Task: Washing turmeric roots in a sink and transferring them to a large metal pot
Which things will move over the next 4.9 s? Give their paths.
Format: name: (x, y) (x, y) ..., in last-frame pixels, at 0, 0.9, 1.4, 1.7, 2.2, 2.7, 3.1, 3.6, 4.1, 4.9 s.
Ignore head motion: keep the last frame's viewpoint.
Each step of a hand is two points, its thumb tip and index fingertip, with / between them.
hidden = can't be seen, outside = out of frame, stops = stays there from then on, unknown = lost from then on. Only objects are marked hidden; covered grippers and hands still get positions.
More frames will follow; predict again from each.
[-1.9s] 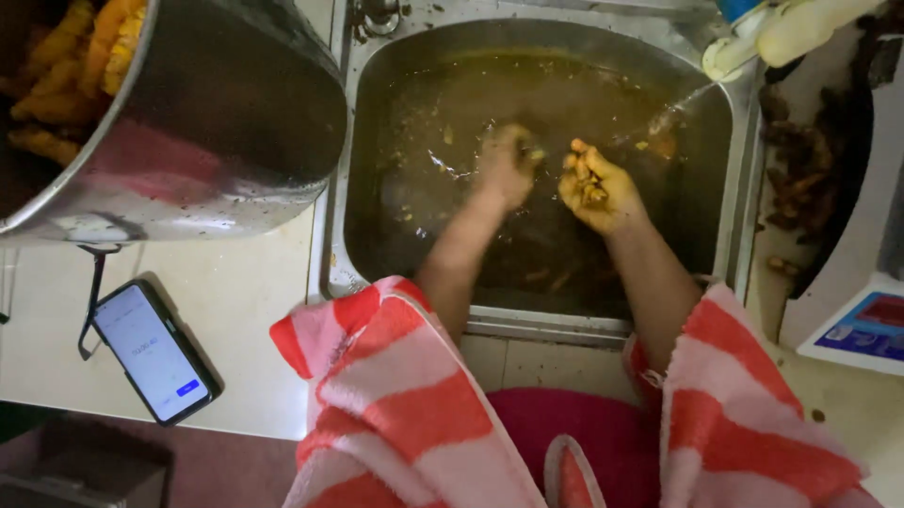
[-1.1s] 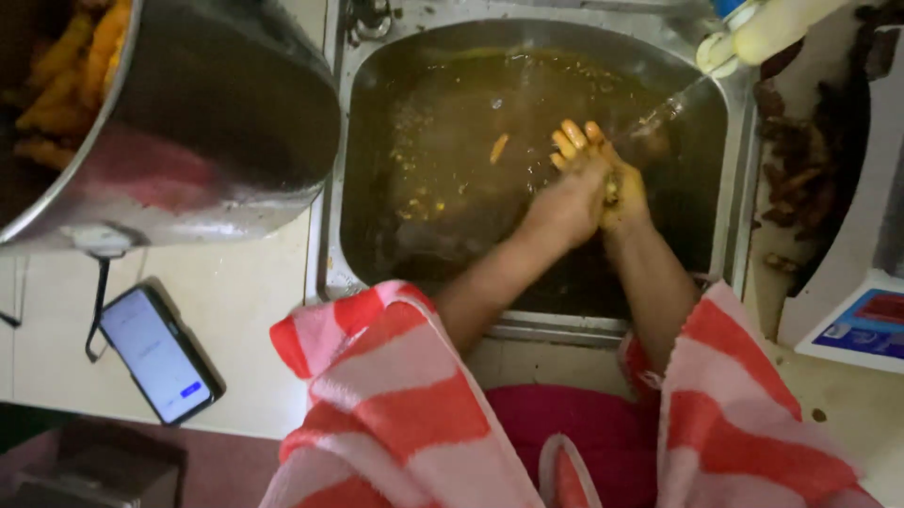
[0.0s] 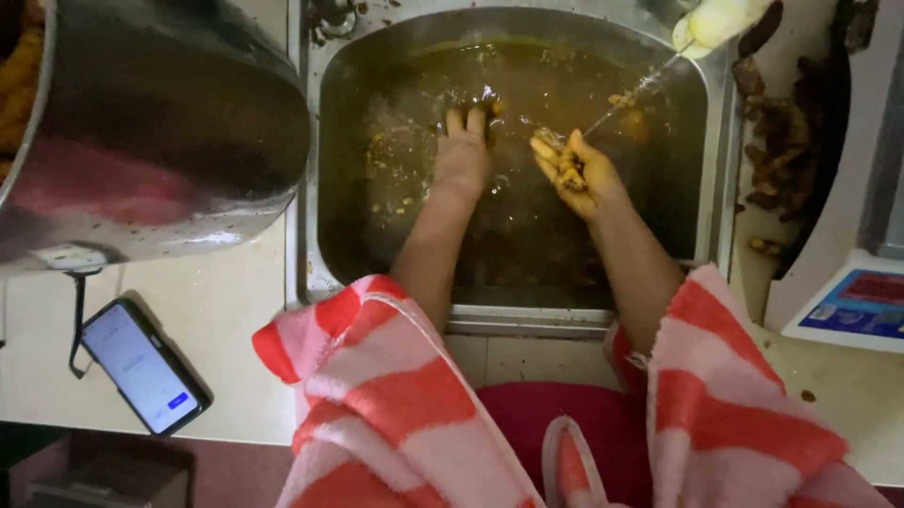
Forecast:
steel wool scrubber: (482, 121) (534, 140) (567, 151) (524, 144) (464, 133) (522, 121) (505, 112) (556, 137) (540, 153) (539, 153)
handful of small turmeric roots: (568, 167) (564, 164) (565, 140) (566, 127) (558, 158) (543, 177) (570, 154) (570, 169) (566, 157) (551, 166)
left hand: (476, 152)/(477, 118) (514, 122)/(502, 101) (568, 142)/(555, 125) (587, 184)/(584, 164) (479, 160)/(470, 142) (525, 117)/(526, 101) (522, 105)/(512, 92) (558, 146)/(561, 120) (537, 151)/(550, 137) (536, 152)/(547, 144)
right hand: (578, 122)/(563, 148) (573, 127)/(549, 126) (575, 125)/(566, 141) (586, 124)/(562, 109) (574, 123)/(545, 146) (551, 127)/(544, 169) (575, 105)/(567, 140) (596, 107)/(567, 151) (576, 124)/(560, 153) (567, 109)/(547, 146)

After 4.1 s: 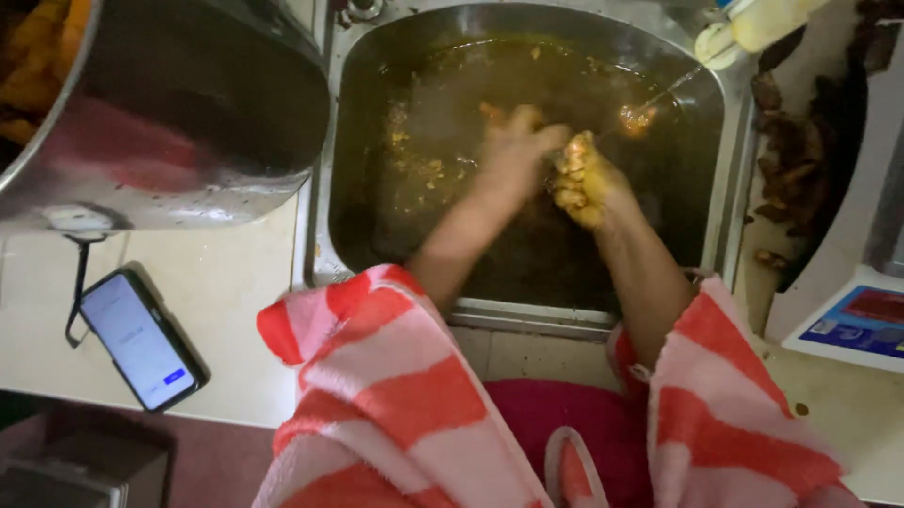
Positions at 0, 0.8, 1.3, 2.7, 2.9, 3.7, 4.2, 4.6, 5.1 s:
steel wool scrubber: (548, 158) (548, 158) (548, 176) (507, 140) (556, 165) (569, 175) (544, 167) (523, 160) (503, 154)
handful of small turmeric roots: (573, 164) (560, 171) hidden (541, 177) (556, 204) hidden hidden hidden (532, 207)
left hand: (544, 156)/(559, 143) (545, 157)/(557, 149) (538, 179)/(557, 162) (506, 152)/(504, 133) (552, 173)/(555, 152) (570, 155)/(558, 146) (582, 175)/(570, 173) (538, 135)/(532, 131) (508, 128)/(497, 124)
right hand: (585, 131)/(568, 159) (579, 116)/(557, 151) (565, 130)/(548, 142) (546, 150)/(539, 171) (552, 167)/(548, 175) (566, 147)/(555, 147) (554, 148)/(547, 152) (565, 139)/(553, 136) (554, 146)/(540, 134)

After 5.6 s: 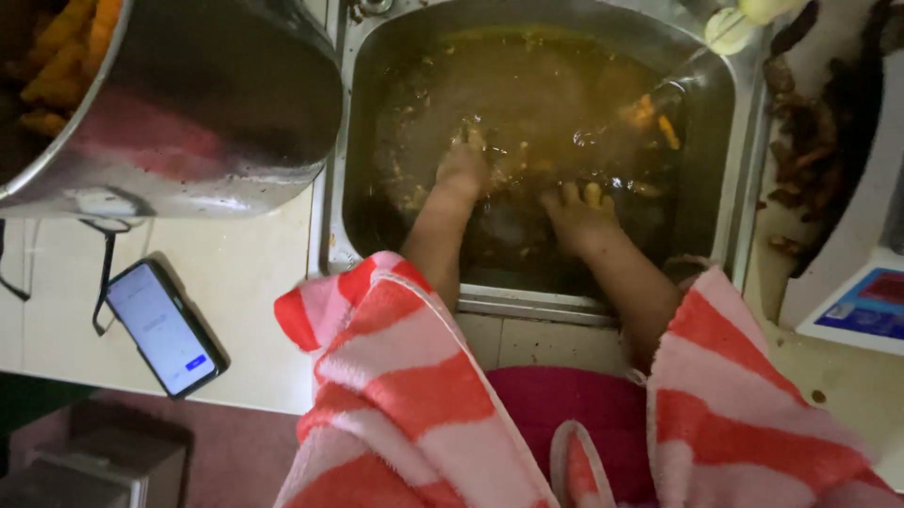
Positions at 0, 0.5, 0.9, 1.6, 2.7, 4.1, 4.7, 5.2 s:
steel wool scrubber: (535, 146) (558, 150) (580, 154) (532, 155) (560, 193) (554, 171) (593, 214) hidden
long turmeric root: hidden (623, 207) (585, 210) (582, 176) (610, 165) (617, 168) (628, 153) (630, 172)
left hand: (493, 153)/(483, 142) (504, 127)/(480, 122) (591, 160)/(573, 143) (557, 149)/(562, 140) (551, 197)/(568, 190) (542, 184)/(557, 164) (587, 215)/(605, 196) (499, 168)/(522, 159)
right hand: (560, 237)/(547, 200) (613, 159)/(605, 161) (587, 143)/(572, 142) (599, 141)/(577, 138) (651, 132)/(617, 150) (648, 138)/(639, 156) (661, 123)/(624, 170) (679, 120)/(654, 151)

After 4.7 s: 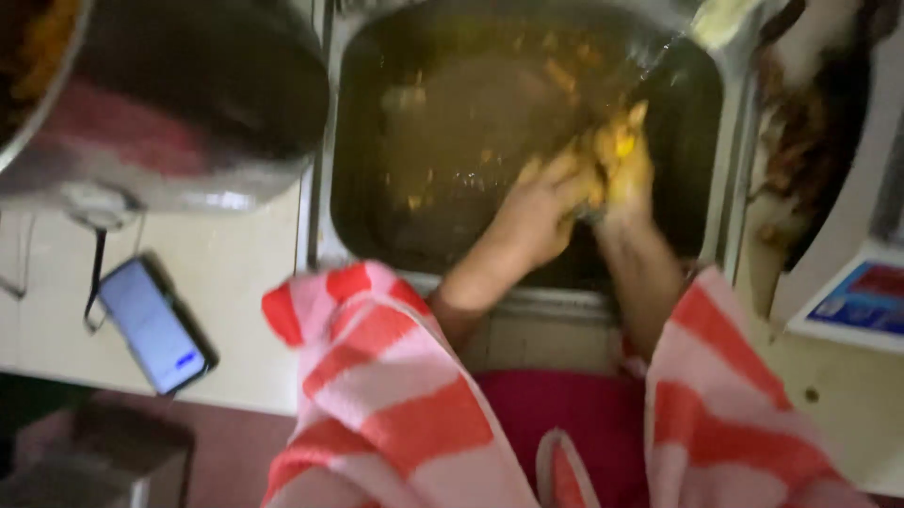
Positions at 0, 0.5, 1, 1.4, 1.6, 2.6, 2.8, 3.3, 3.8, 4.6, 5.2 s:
steel wool scrubber: (586, 207) hidden hidden hidden (574, 154) (317, 42) (459, 110) (513, 143) (586, 145) (577, 130) (570, 119)
long turmeric root: (621, 145) (623, 165) (615, 168) (637, 165) (618, 166) (50, 31) hidden hidden hidden hidden hidden
orange turmeric root pieces: hidden hidden hidden hidden hidden hidden (561, 157) (578, 148) (582, 147) (588, 146) (578, 177)
left hand: (580, 209)/(598, 189) (490, 163)/(514, 153) (482, 152)/(502, 130) (564, 189)/(573, 185) (562, 153)/(570, 143) (326, 21)/(354, 14) (438, 47)/(444, 44) (513, 137)/(516, 116) (584, 142)/(564, 140) (576, 177)/(569, 163) (570, 130)/(556, 91)
right hand: (654, 114)/(617, 163) (672, 110)/(647, 142) (660, 113)/(638, 151) (670, 127)/(663, 155) (658, 127)/(644, 142) (576, 172)/(592, 149) (566, 132)/(574, 136) (599, 99)/(574, 145) (573, 127)/(550, 132) (597, 119)/(578, 107) (578, 127)/(561, 125)

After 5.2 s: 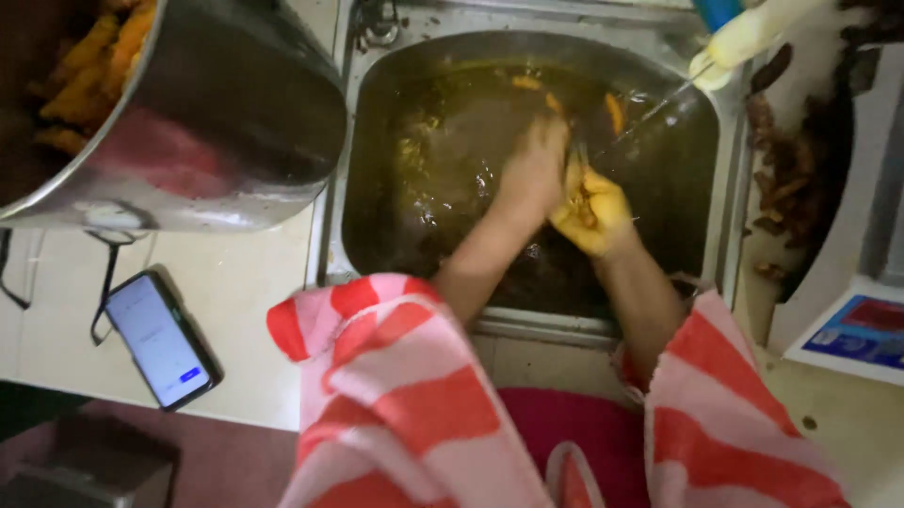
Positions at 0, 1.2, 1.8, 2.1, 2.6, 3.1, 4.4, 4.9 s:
steel wool scrubber: (575, 152) (581, 168) (584, 173) (587, 175) (591, 179) (599, 191) (586, 196) (560, 173)
orange turmeric root pieces: (581, 206) hidden hidden (585, 173) hidden hidden (590, 158) (594, 177)
left hand: (575, 162)/(562, 126) (590, 178)/(579, 146) (580, 179)/(578, 156) (497, 125)/(481, 105) (587, 194)/(590, 168) (600, 205)/(598, 182) (584, 203)/(594, 185) (554, 176)/(566, 161)
right hand: (581, 159)/(565, 156) (595, 138)/(568, 129) (581, 160)/(563, 152) (596, 149)/(577, 151) (581, 156)/(570, 152) (601, 159)/(586, 144) (596, 150)/(586, 144) (611, 145)/(599, 142)

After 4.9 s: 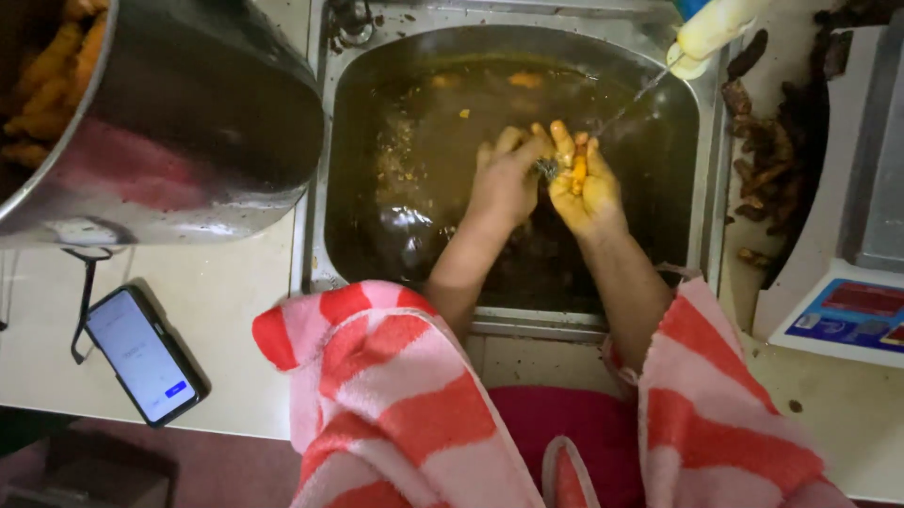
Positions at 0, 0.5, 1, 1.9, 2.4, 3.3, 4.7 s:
steel wool scrubber: (545, 167) (566, 145) hidden hidden (535, 164) (465, 124) (543, 174)
orange turmeric root pieces: (579, 169) (569, 175) (562, 171) (548, 170) (552, 175) (535, 166) (561, 182)
left hand: (540, 169)/(550, 154) (558, 162)/(564, 121) (464, 161)/(464, 127) (459, 164)/(459, 141) (535, 165)/(540, 143) (457, 152)/(487, 136) (536, 180)/(553, 167)
right hand: (594, 137)/(582, 133) (567, 142)/(552, 130) (556, 146)/(545, 136) (542, 187)/(541, 149) (530, 193)/(536, 169) (536, 178)/(537, 162) (553, 188)/(545, 175)

